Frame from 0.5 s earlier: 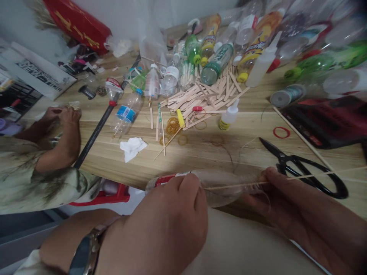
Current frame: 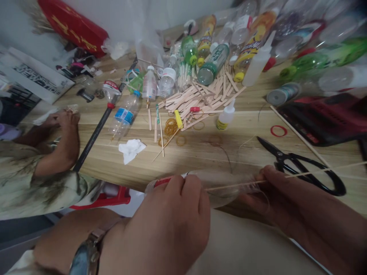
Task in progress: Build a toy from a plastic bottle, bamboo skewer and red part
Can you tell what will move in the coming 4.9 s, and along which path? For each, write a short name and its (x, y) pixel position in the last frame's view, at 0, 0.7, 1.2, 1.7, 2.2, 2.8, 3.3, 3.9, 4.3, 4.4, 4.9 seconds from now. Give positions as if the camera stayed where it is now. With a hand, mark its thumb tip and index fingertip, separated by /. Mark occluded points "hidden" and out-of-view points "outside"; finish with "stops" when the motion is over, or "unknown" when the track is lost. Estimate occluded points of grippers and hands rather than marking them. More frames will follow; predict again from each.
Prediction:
clear plastic bottle with red and white label: (208, 188) (200, 186) (202, 185) (208, 186) (199, 185) (194, 186) stops
thin bamboo skewer: (287, 177) (279, 174) (279, 176) (281, 176) (277, 178) (273, 181) stops
left hand: (185, 201)/(195, 208) (184, 193)/(183, 208) (178, 198)/(188, 207) (172, 197)/(184, 204) (181, 188)/(181, 201) (197, 212)/(195, 173) (195, 212)/(194, 174) (195, 210)/(194, 175) (196, 210)/(194, 173) (195, 211)/(194, 173) (198, 213)/(195, 173)
right hand: (257, 175)/(251, 174) (256, 172)/(251, 171) (251, 174)/(246, 172) (255, 170)/(245, 172) (256, 171)/(250, 173) (260, 171)/(262, 183) (260, 172)/(265, 180) (261, 170)/(265, 183) (261, 169)/(269, 178) stops

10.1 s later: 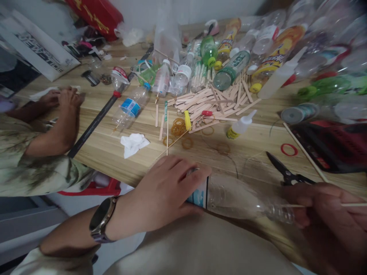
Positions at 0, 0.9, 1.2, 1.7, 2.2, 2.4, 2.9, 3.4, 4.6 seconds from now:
clear plastic bottle with red and white label: (208, 192) (209, 194) (208, 194) (209, 194) (206, 198) (208, 200) (210, 198) (211, 197) (208, 194)
thin bamboo skewer: (299, 206) (301, 208) (302, 209) (301, 208) (296, 207) (294, 206) (287, 207) (286, 207) hidden
left hand: (200, 212)/(207, 172) (207, 218)/(207, 174) (206, 219)/(207, 174) (206, 220)/(208, 174) (214, 230)/(209, 179) (209, 217)/(211, 184) (201, 203)/(207, 206) (205, 206)/(206, 207) (215, 215)/(215, 169)

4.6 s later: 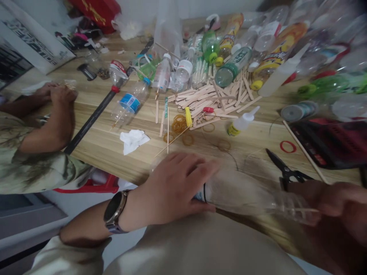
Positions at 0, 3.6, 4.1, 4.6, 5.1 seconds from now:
clear plastic bottle with red and white label: (211, 189) hidden hidden (214, 178) (209, 186)

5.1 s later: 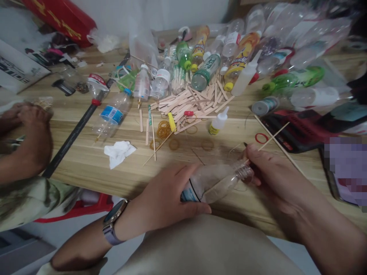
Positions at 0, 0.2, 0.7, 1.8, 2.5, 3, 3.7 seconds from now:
clear plastic bottle with red and white label: (195, 187) (194, 189) (195, 196) (200, 179) (185, 192) (184, 185) (182, 184)
thin bamboo skewer: (247, 161) (246, 167) (251, 175) (241, 168) (238, 166) (231, 148) (233, 138)
left hand: (212, 210)/(202, 165) (211, 210)/(205, 171) (193, 203)/(204, 190) (188, 191)/(191, 189) (176, 184)/(188, 181) (167, 180)/(185, 169) (169, 180)/(174, 186)
right hand: (243, 144)/(247, 168) (241, 150)/(243, 172) (250, 159)/(243, 180) (235, 156)/(240, 170) (244, 147)/(233, 168) (228, 130)/(224, 143) (282, 77)/(269, 102)

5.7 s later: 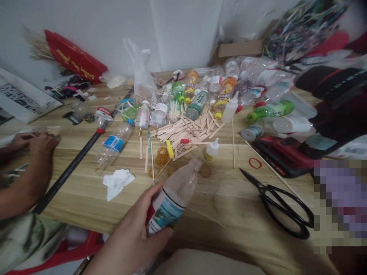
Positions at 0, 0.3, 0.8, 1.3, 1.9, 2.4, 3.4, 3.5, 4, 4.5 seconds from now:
clear plastic bottle with red and white label: (167, 208) (163, 198) (162, 181) (151, 188) stops
red plastic ring: (255, 163) (255, 163) (255, 163) (255, 163) (252, 162) (220, 189) (224, 196) (224, 198) (225, 201) (228, 203)
thin string: (217, 206) (217, 206) (217, 206) (212, 195) (219, 190) (214, 191) (231, 195) (232, 196) (232, 202) (222, 210)
left hand: (162, 225)/(162, 184) (161, 206)/(158, 176) (167, 194)/(165, 171) (252, 231)/(249, 222) (217, 190)/(221, 207) (217, 189)/(222, 199) (227, 199)/(229, 209) (226, 200)/(228, 211) (223, 202)/(226, 211) (228, 198)/(229, 212)

